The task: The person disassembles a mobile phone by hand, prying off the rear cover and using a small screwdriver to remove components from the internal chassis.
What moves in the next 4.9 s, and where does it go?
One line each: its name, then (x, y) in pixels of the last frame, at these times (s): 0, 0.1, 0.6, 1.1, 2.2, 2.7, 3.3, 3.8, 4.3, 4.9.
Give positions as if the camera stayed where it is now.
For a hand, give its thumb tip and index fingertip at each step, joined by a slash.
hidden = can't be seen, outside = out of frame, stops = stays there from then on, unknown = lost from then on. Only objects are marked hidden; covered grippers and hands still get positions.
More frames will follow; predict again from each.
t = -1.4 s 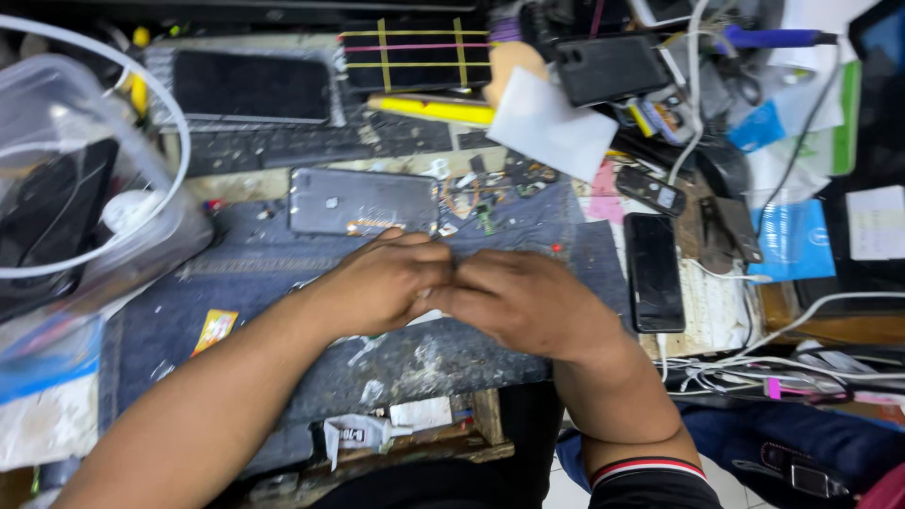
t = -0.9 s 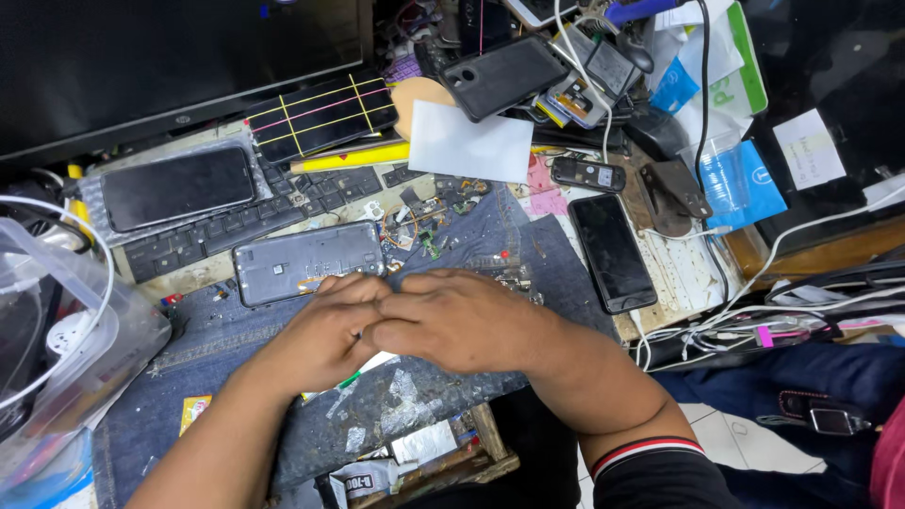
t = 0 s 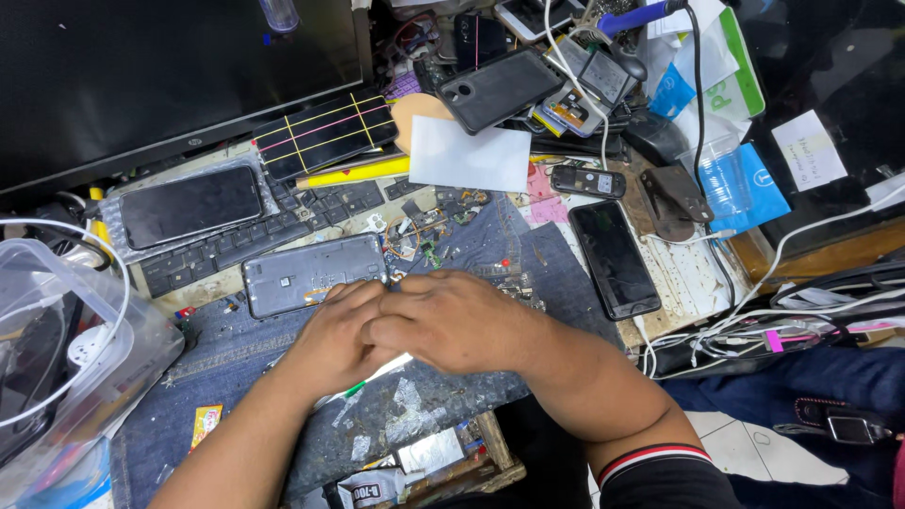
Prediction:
small silver screwdriver: hidden hidden hidden (393, 330) (442, 265) (438, 265) (434, 271) (423, 270) (410, 267) (468, 259)
open phone chassis with silver battery: hidden hidden (353, 334) (343, 366) (323, 342) (324, 347) (325, 361) stops
left hand: (401, 346)/(398, 317) (394, 342)/(395, 320) (393, 338)/(389, 307) (373, 348)/(384, 326) (403, 339)/(404, 330) (414, 338)/(405, 325) (319, 294)/(309, 267) (296, 286)/(292, 264) (290, 284)/(288, 266) (318, 271)/(314, 256)
right hand: (398, 350)/(384, 335) (410, 345)/(393, 330) (399, 330)/(392, 304) (400, 332)/(379, 313) (431, 277)/(432, 247) (433, 276)/(433, 246) (432, 284)/(428, 253) (418, 277)/(414, 251) (403, 270)/(406, 246) (469, 269)/(444, 227)

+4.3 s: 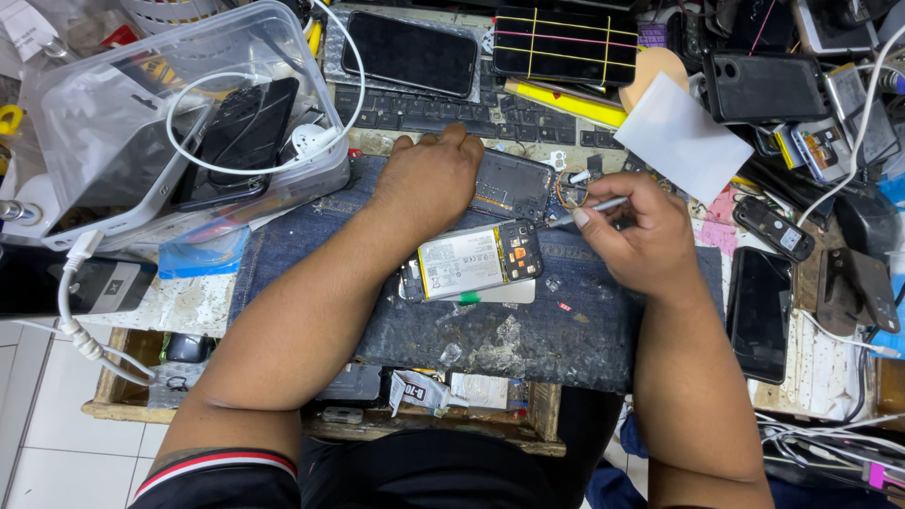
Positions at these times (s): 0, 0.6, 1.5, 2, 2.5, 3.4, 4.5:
small silver screwdriver: (588, 212) (635, 233) (598, 211) (606, 211) (593, 210) (604, 234) (620, 204)
left hand: (459, 172)/(461, 154) (490, 173)/(492, 157) (113, 383)/(85, 369) (193, 281)/(208, 260) (255, 373)/(260, 354) (298, 380)/(303, 346) (235, 411)/(235, 383)
right hand: (580, 212)/(596, 190) (631, 243)/(628, 190) (590, 188)/(600, 154) (601, 178)/(610, 158) (591, 178)/(596, 159) (597, 198)/(605, 181) (628, 163)/(638, 149)

